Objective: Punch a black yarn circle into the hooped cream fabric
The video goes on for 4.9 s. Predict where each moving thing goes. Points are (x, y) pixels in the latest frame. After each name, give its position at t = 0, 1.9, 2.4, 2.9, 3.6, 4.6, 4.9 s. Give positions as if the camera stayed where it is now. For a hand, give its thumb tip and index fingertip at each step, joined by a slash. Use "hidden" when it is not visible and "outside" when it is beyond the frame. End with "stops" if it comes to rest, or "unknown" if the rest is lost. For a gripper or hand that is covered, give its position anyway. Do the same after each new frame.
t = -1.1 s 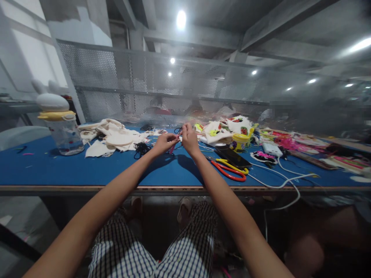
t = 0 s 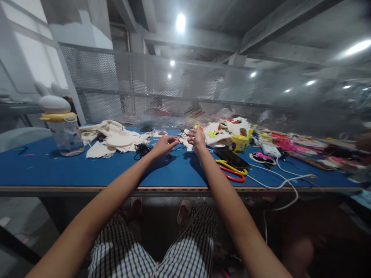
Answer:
pink punch needle: (173, 143) (155, 129) (157, 127) (172, 138) (186, 137) stops
black yarn bundle: (142, 149) (142, 149) (142, 149) (143, 149) (144, 150) (154, 150) (153, 150)
left hand: (179, 141)/(177, 146) (156, 131)/(157, 136) (158, 131)/(160, 136) (169, 135)/(171, 140) (169, 141)/(168, 145) (154, 139)/(155, 143) (150, 140)/(150, 142)
right hand: (196, 128)/(191, 131) (203, 131)/(205, 129) (197, 128)/(193, 134) (174, 134)/(177, 143) (186, 133)/(185, 136) (190, 135)/(190, 136) (190, 135)/(191, 136)

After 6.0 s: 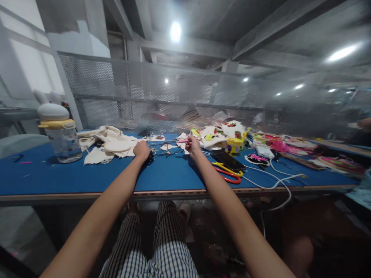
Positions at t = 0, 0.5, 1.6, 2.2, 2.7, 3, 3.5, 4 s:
pink punch needle: (184, 141) (185, 141) (195, 135) (189, 137) (192, 141) (194, 144) (193, 144) (176, 143)
embroidery hoop with cream fabric: (120, 145) (120, 145) (123, 145) (130, 134) (150, 161) (156, 166) (158, 165) (159, 168)
left hand: (145, 146)/(145, 147) (145, 147)/(145, 148) (114, 142)/(115, 138) (124, 130)/(126, 124) (146, 143)/(146, 144) (154, 150)/(157, 149) (159, 151)/(157, 155) (154, 158)/(156, 162)
right hand: (188, 139)/(187, 139) (188, 139)/(188, 139) (191, 135)/(192, 134) (194, 138)/(192, 135) (191, 138)/(191, 138) (191, 141)/(194, 140) (183, 142)/(185, 144) (167, 142)/(170, 148)

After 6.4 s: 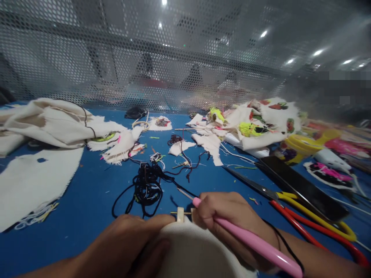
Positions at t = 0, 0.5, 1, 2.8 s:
pink punch needle: (243, 235) (243, 222) (236, 205) (249, 228)
embroidery hoop with cream fabric: (194, 256) (193, 255) (196, 253) (189, 233)
right hand: (201, 223)/(210, 238) (201, 209)/(212, 224) (197, 206)/(211, 209) (200, 216)/(211, 229)

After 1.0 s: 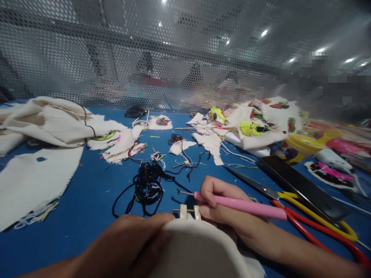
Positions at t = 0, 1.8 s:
pink punch needle: (238, 205) (251, 228)
embroidery hoop with cream fabric: (197, 253) (190, 233)
left hand: (173, 235)/(175, 251) (180, 270)/(183, 212)
right hand: (198, 206)/(212, 209) (201, 216)/(212, 229)

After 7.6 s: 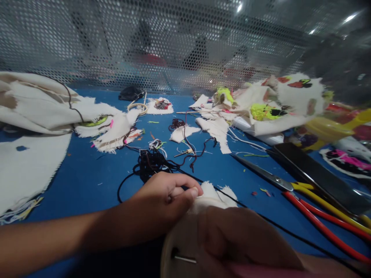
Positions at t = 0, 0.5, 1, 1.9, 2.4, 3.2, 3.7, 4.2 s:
pink punch needle: (267, 271) (253, 251) (248, 229) (238, 159) (240, 166) (244, 172) (247, 173) (238, 182)
embroidery hoop with cream fabric: (194, 239) (210, 265) (221, 252) (233, 201) (233, 202) (237, 215) (230, 212) (228, 213)
left hand: (203, 194)/(201, 204) (208, 208)/(206, 206) (207, 188)/(204, 186) (229, 162)/(223, 161) (219, 151)/(213, 154) (224, 161)/(213, 156) (223, 160)/(211, 156) (216, 153)/(213, 157)
right hand: (201, 247)/(222, 268) (183, 252)/(215, 264) outside/(230, 260) (213, 199)/(229, 190) (217, 206)/(228, 191) (214, 205)/(218, 189) (206, 190)/(221, 196) (204, 200)/(211, 200)

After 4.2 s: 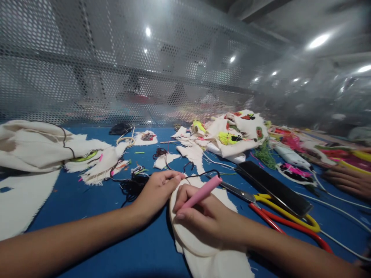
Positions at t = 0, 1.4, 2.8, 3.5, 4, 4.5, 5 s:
pink punch needle: (198, 196) (190, 207) (209, 204) (217, 196) (224, 196) (228, 194) (230, 196)
embroidery hoop with cream fabric: (200, 228) (211, 234) (208, 241) (207, 239) stops
left hand: (186, 176)/(187, 179) (196, 189)/(194, 191) (194, 188)/(193, 189) (195, 187)/(196, 190) stops
right hand: (174, 214)/(181, 215) (182, 226)/(185, 242) (183, 222)/(199, 226) (191, 202)/(199, 218) (194, 200)/(211, 218) (196, 199)/(216, 215) (194, 199)/(218, 217)

